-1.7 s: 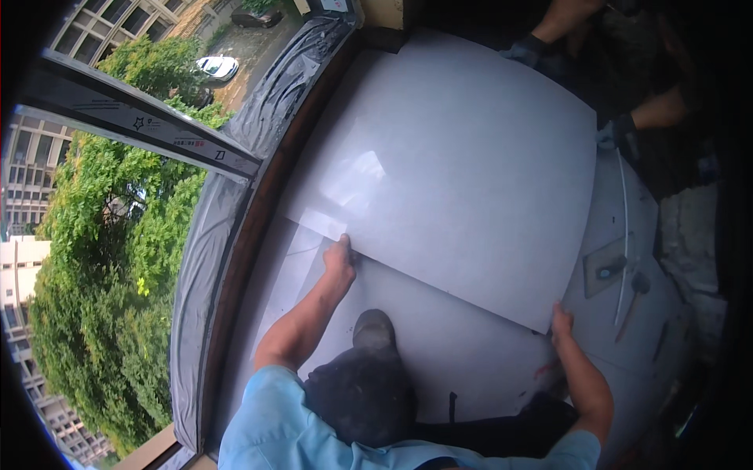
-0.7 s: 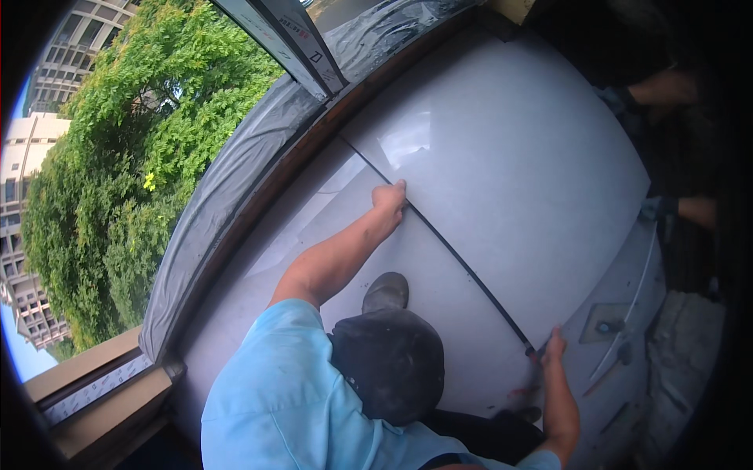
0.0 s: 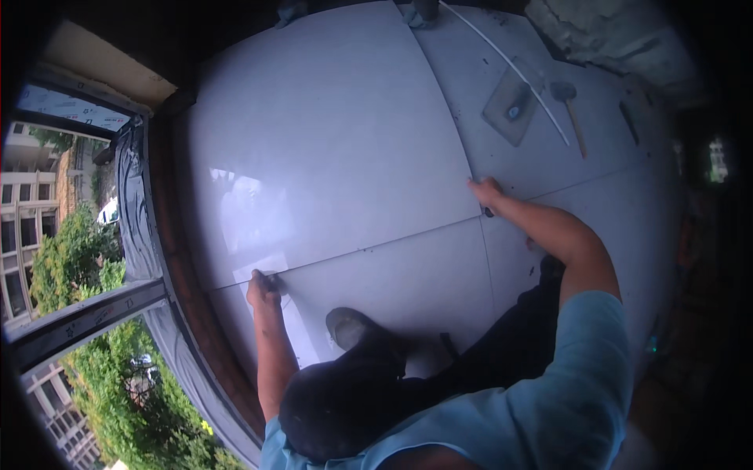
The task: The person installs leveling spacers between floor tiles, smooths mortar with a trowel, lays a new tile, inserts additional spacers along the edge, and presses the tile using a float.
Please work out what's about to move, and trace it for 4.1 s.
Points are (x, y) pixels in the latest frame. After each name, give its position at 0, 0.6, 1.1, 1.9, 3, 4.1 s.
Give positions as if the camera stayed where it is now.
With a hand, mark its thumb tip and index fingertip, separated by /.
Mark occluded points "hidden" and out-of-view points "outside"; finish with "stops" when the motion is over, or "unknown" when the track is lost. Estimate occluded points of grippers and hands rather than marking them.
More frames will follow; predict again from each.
large glossy grey floor tile: (318, 147) (345, 143) (335, 134) (331, 153) (333, 139) (325, 180)
left hand: (253, 270)/(261, 271) (254, 274)/(257, 278) (230, 267)/(237, 271) (212, 244)/(209, 253) (196, 238)/(200, 254) (212, 245)/(205, 264)
right hand: (466, 180)/(478, 185) (464, 178)/(474, 188) (461, 181)/(472, 190) (525, 182)/(524, 168) (403, 218)/(408, 193) (418, 202)/(419, 177)

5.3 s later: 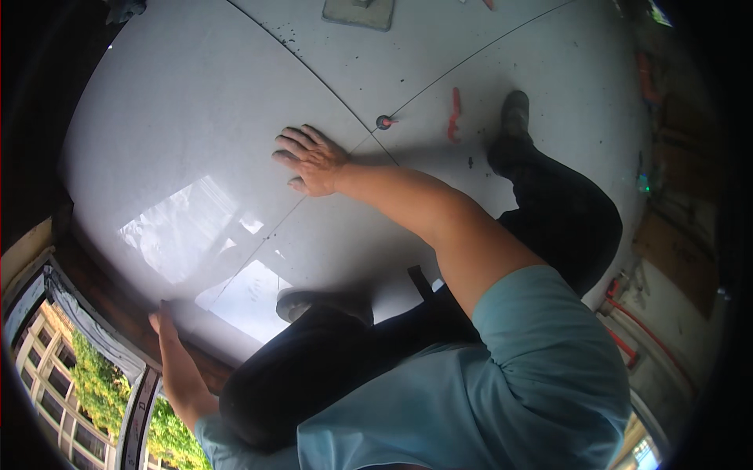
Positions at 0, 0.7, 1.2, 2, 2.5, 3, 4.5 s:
large glossy grey floor tile: (194, 135) (221, 133) stops
black and red tile leveling spacer: (385, 122) (385, 122) (392, 127) (425, 73) (386, 139) (384, 132) (377, 141)
left hand: (163, 292)/(159, 301) (405, 132)/(396, 154) (386, 129)/(389, 149) (407, 99)/(421, 109) (381, 154)/(394, 158) (379, 137)/(392, 146) (386, 145)/(386, 152)
right hand: (297, 181)/(283, 155) (411, 121)/(405, 117) (390, 126)/(382, 128) (414, 70)/(418, 84) (410, 68)/(423, 79) (402, 73)/(411, 82) (385, 139)/(380, 139)

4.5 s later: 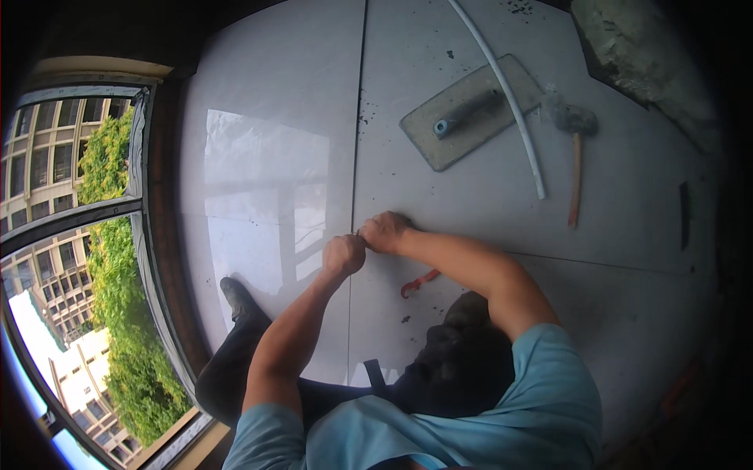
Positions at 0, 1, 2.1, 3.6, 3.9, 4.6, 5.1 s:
red plastic wrench: (419, 282) (419, 282) (370, 230) (475, 255) stops
grey rectangular float with handle: (471, 112) (471, 112) (471, 112) (471, 112) (468, 114) (333, 149) (312, 149)
left hand: (359, 244)/(359, 248) (358, 240)/(354, 244) (334, 251)/(329, 256) (211, 326)/(219, 323) (184, 317)/(181, 310) (278, 223)/(289, 196) (276, 226)/(273, 187)
right hand: (367, 239)/(366, 236) (368, 235)/(371, 236) (376, 225)/(389, 224) (480, 152)/(495, 145) (482, 88)/(492, 98) (324, 128)/(332, 126) (288, 153)/(296, 135)

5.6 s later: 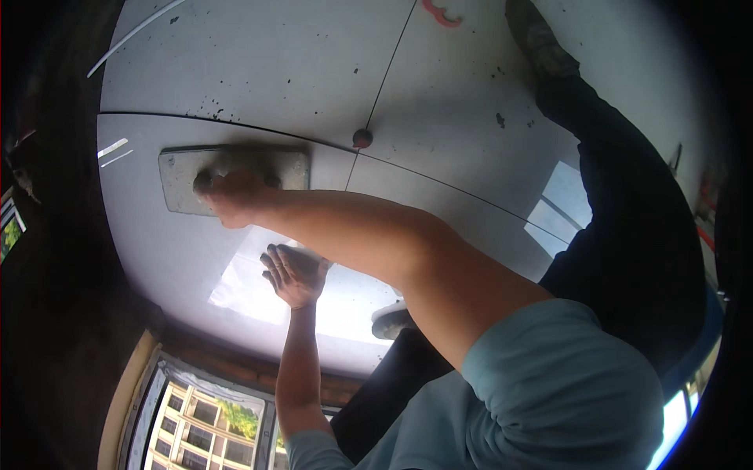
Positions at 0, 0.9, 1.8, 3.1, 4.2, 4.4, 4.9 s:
grey rectangular float with handle: (235, 180) (151, 173) (141, 219) (118, 191) (156, 181) (164, 174) (139, 175)
left hand: (326, 256)/(277, 245) (210, 256)/(178, 244) (212, 287)/(186, 286) (212, 294)/(189, 295) (215, 288)/(190, 287) (212, 290)/(188, 290) (214, 284)/(189, 283)
right hand: (224, 207)/(212, 196) (143, 179)/(153, 163) (134, 213)/(144, 201) (124, 192)/(134, 175) (157, 187)/(160, 168) (155, 180)/(166, 163) (128, 172)/(141, 156)

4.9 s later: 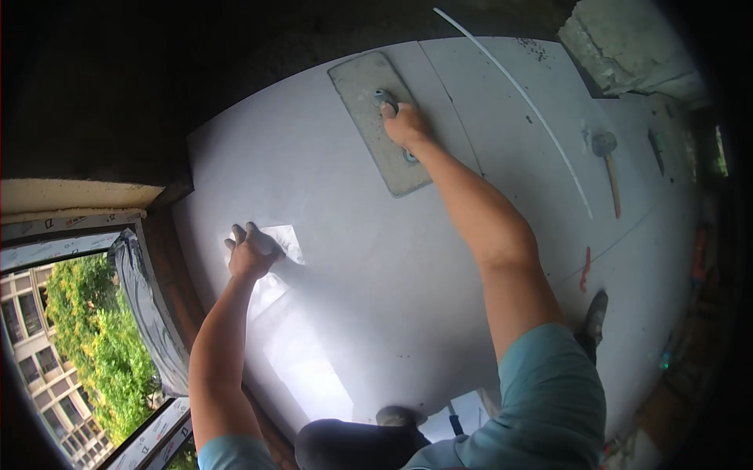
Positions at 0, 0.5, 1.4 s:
grey rectangular float with handle: (384, 123) (328, 114) (324, 253)
left hand: (279, 260)/(250, 225) (274, 260)/(244, 226) (342, 370)/(319, 351)
right hand: (384, 107)/(394, 115) (331, 109)/(344, 117) (321, 255)/(335, 235)

